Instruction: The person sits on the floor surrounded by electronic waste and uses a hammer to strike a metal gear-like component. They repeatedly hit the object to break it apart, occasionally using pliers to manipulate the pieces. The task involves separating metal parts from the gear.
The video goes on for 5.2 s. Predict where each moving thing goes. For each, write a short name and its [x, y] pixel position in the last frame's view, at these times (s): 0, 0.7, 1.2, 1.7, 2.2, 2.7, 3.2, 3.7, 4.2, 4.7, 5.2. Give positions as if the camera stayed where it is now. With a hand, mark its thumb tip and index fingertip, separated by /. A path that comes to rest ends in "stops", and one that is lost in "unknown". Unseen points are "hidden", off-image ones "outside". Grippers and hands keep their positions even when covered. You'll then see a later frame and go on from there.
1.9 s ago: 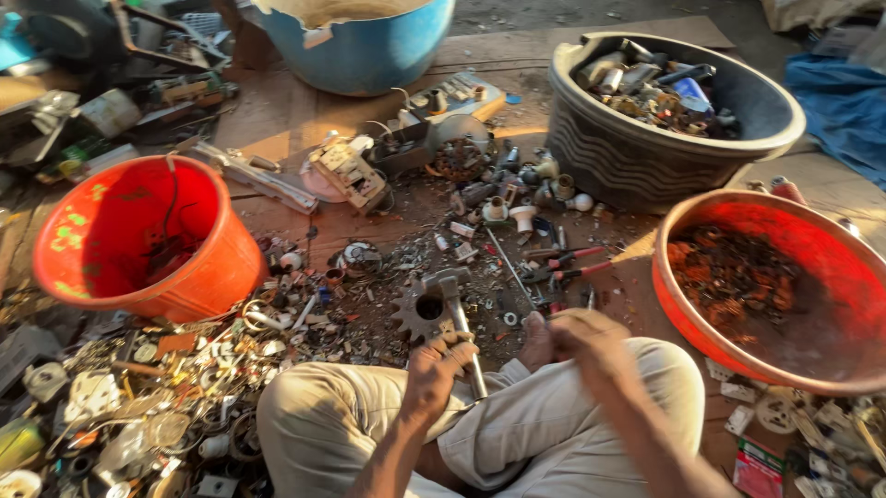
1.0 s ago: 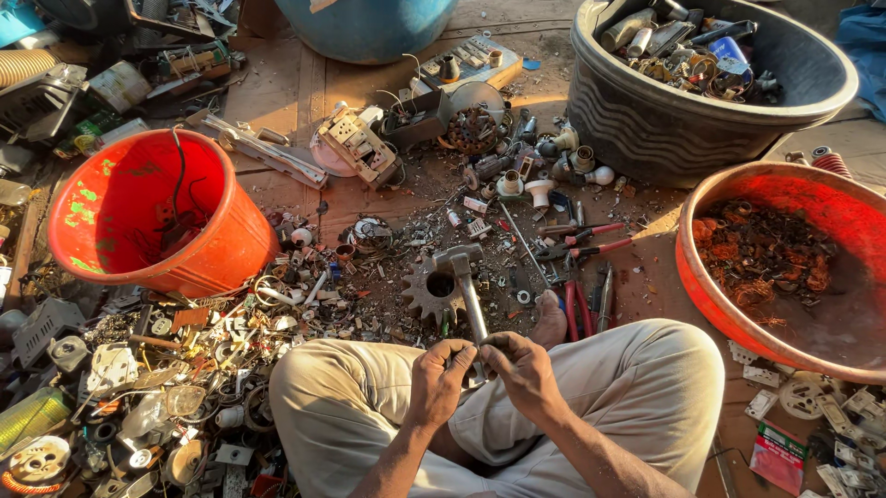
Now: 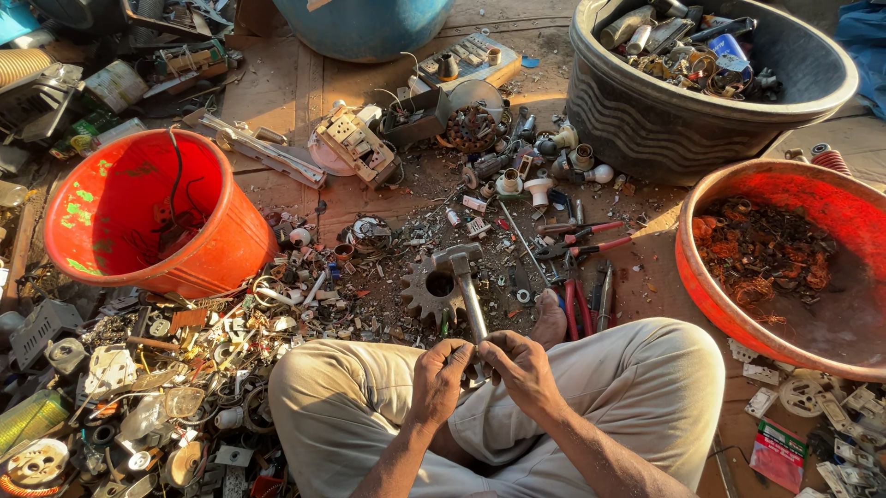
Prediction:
small white and metal component: hidden hidden hidden [360, 295] [361, 298] [442, 305] [414, 307] [426, 305] [432, 299] [426, 298] [414, 292]
left hand: [467, 345]/[475, 352] [349, 287]/[355, 292] [346, 278]/[352, 283] [354, 278]/[356, 282] [358, 278]/[362, 280] [449, 305]/[452, 300] [405, 299]/[414, 287] [412, 303]/[425, 293] [416, 301]/[418, 294] [417, 301]/[423, 296] [415, 297]/[413, 289]
right hand: [484, 348]/[480, 348] [461, 297]/[461, 293] [365, 242]/[369, 238] [495, 277]/[492, 273] [498, 279]/[485, 276] [481, 292]/[470, 298] [612, 257]/[598, 251] [462, 297]/[459, 293] [437, 306]/[437, 298] [451, 306]/[457, 288] [463, 302]/[461, 314]

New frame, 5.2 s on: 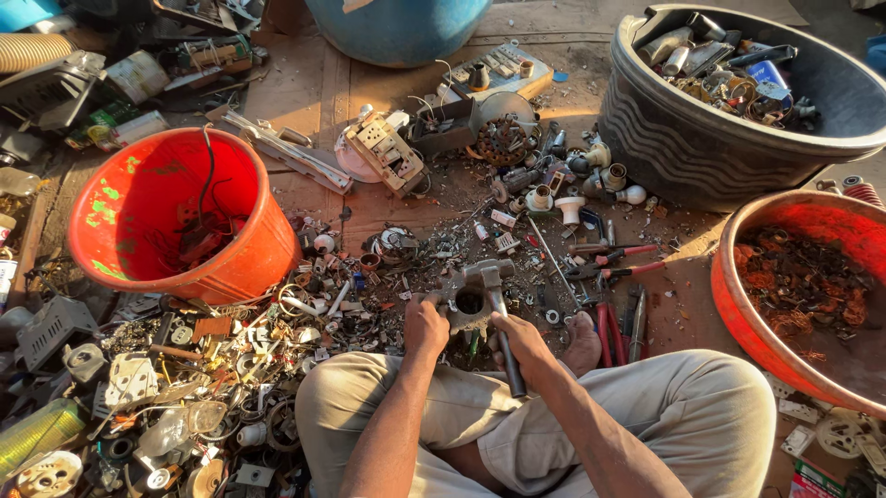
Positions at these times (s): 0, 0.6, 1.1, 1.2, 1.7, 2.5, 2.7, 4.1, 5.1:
metal hammer: [501, 321] [479, 315] [479, 312] [473, 313] [527, 301] [545, 336] [544, 332] [573, 294] [479, 317]
left hand: [442, 310]/[440, 301] [438, 312]/[439, 306] [438, 307]/[440, 300] [439, 304]/[445, 300] [426, 296]/[435, 298] [478, 294]/[491, 273] [461, 287]/[456, 295] [445, 307]/[442, 298] [381, 285]/[388, 284]
right hand: [496, 317]/[492, 329] [485, 345]/[498, 318] [486, 347]/[498, 317] [486, 345]/[496, 315] [519, 324]/[522, 332] [530, 341]/[538, 346] [529, 338]/[537, 343] [562, 307]/[558, 305] [483, 352]/[492, 320]

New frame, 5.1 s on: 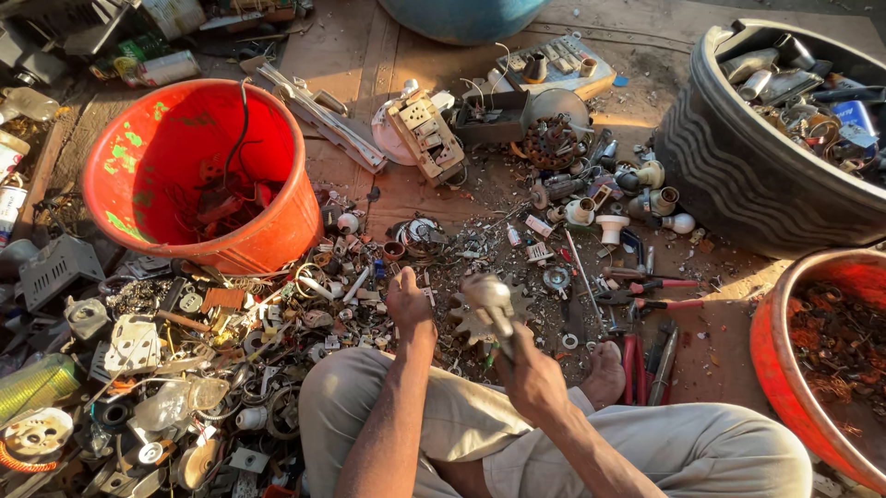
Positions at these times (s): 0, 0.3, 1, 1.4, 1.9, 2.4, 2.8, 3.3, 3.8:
metal hammer: [501, 322] [507, 321] [534, 316] [501, 328] [494, 333] [541, 329] [542, 347] [543, 351] [566, 361]
left hand: [404, 269]/[410, 268] [406, 270]/[418, 278] [405, 264]/[413, 279] [403, 265]/[415, 276] [404, 267]/[415, 270] [457, 289]/[461, 289] [469, 310]/[463, 306] [503, 331]/[503, 326] [501, 347]/[506, 338]
right hand: [500, 359]/[514, 327] [502, 352]/[514, 331] [513, 345]/[527, 324] [499, 352]/[516, 330] [498, 355]/[515, 335] [524, 345]/[530, 341] [533, 348]/[532, 355] [533, 337]/[515, 338] [536, 340]/[526, 344]

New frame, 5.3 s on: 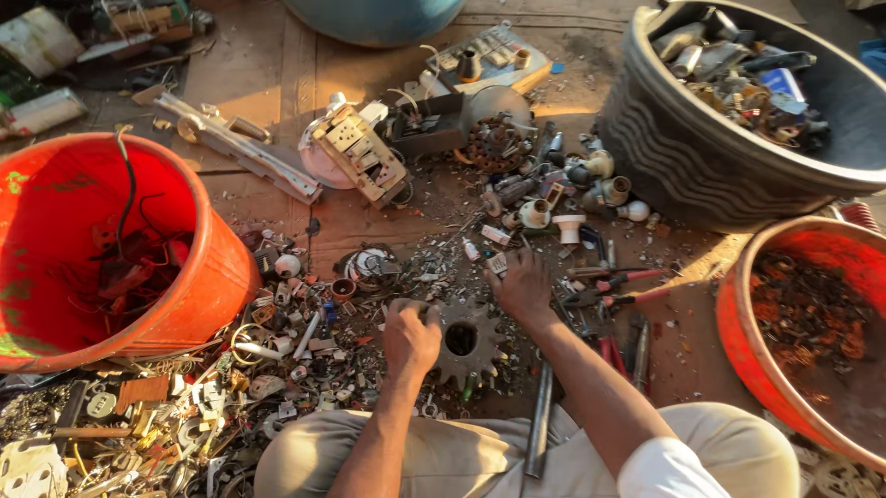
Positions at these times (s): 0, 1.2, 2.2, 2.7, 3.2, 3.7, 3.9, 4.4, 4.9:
metal hammer: [544, 394] [544, 394] [544, 394] [544, 394] [555, 391] [551, 377] [550, 364] [513, 358] [514, 391]
small white electrical switch block: [498, 263] [511, 396] [486, 389] [486, 391] [439, 354] stops
left hand: [436, 308]/[423, 308] [493, 409]/[506, 389] [479, 395]/[469, 374] [480, 393]/[478, 380] [442, 356]/[441, 350] [436, 343]/[418, 336] [444, 353]/[423, 330] [448, 358]/[433, 339] [447, 356]/[430, 344]
right hand: [491, 275]/[510, 259] [507, 389]/[507, 381] [526, 384]/[522, 363] [502, 392]/[494, 373] [516, 379]/[533, 348] [540, 369]/[554, 342] [543, 356]/[545, 351] [509, 397]/[524, 369] [496, 418]/[506, 396]

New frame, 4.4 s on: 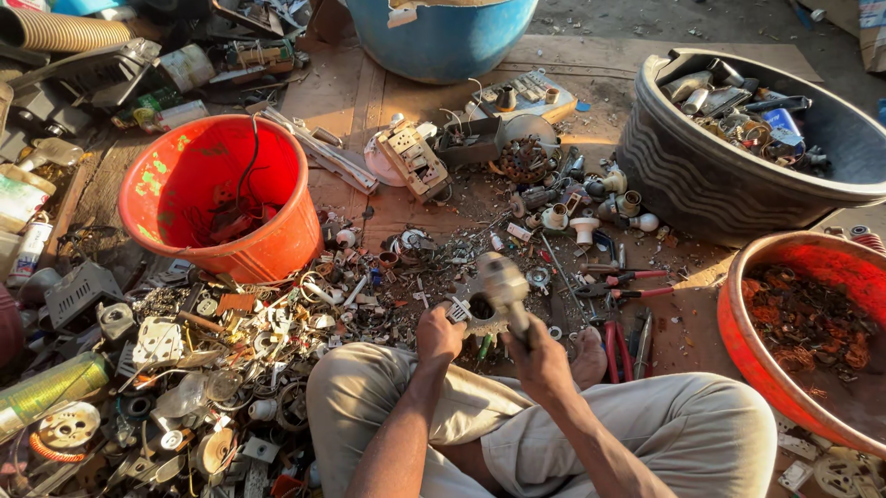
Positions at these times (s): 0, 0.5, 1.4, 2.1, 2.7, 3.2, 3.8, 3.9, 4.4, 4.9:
metal hammer: [514, 307] [513, 331] [506, 314] [515, 343] [504, 332] [494, 321] [506, 342] stops
small white electrical switch block: [457, 311] [455, 310] [452, 311] [435, 303] [422, 299] [434, 300] [458, 309] [462, 312] [480, 322] [499, 313]
left hand: [462, 322]/[450, 307] [461, 321]/[447, 311] [461, 324]/[448, 311] [443, 318]/[435, 291] [432, 315]/[421, 290] [441, 315]/[433, 292] [466, 324]/[461, 296] [470, 323]/[464, 297] [479, 336]/[475, 305] [441, 299]/[442, 291]
right hand: [508, 338]/[523, 318] [496, 348]/[506, 335] [504, 344]/[519, 348] [502, 348]/[520, 350] [462, 304]/[463, 301] [518, 333]/[506, 322] [674, 241]/[675, 239] [660, 244]/[655, 240] [490, 329]/[484, 320] [499, 318]/[506, 297]

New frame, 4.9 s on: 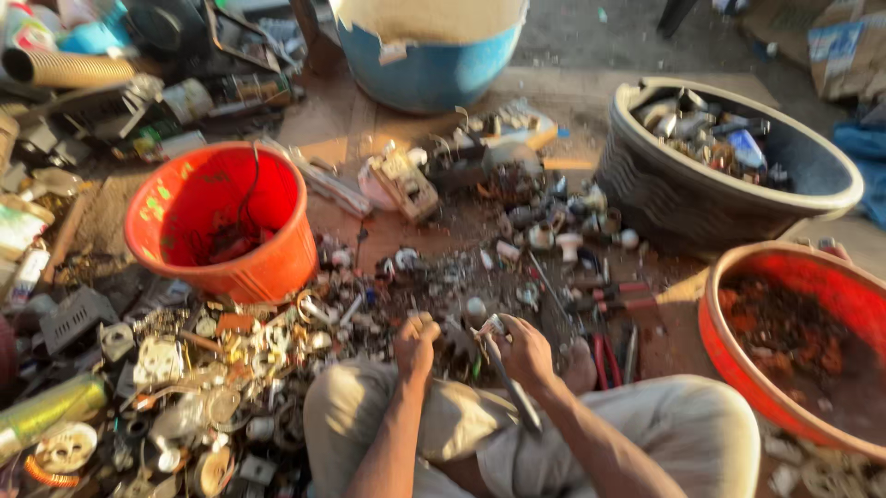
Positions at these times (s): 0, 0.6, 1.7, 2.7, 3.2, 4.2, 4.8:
small white electrical switch block: [491, 328] [477, 338] [517, 329] [513, 320] hidden hidden hidden
red-handled pliers: [623, 304] [623, 304] [623, 304] [623, 304] [623, 304] [600, 292] [629, 327]
left hand: [434, 317]/[435, 310] [462, 331]/[471, 330] [453, 347]/[452, 333] [420, 326]/[422, 322] [417, 315]/[418, 321] [440, 291]/[432, 284] [442, 292]/[434, 286]
right hand: [491, 333]/[498, 312] [478, 350]/[485, 328] [522, 338]/[520, 332] [506, 326]/[510, 318] [481, 324]/[478, 313] [599, 297]/[596, 290] [625, 334]/[618, 332]

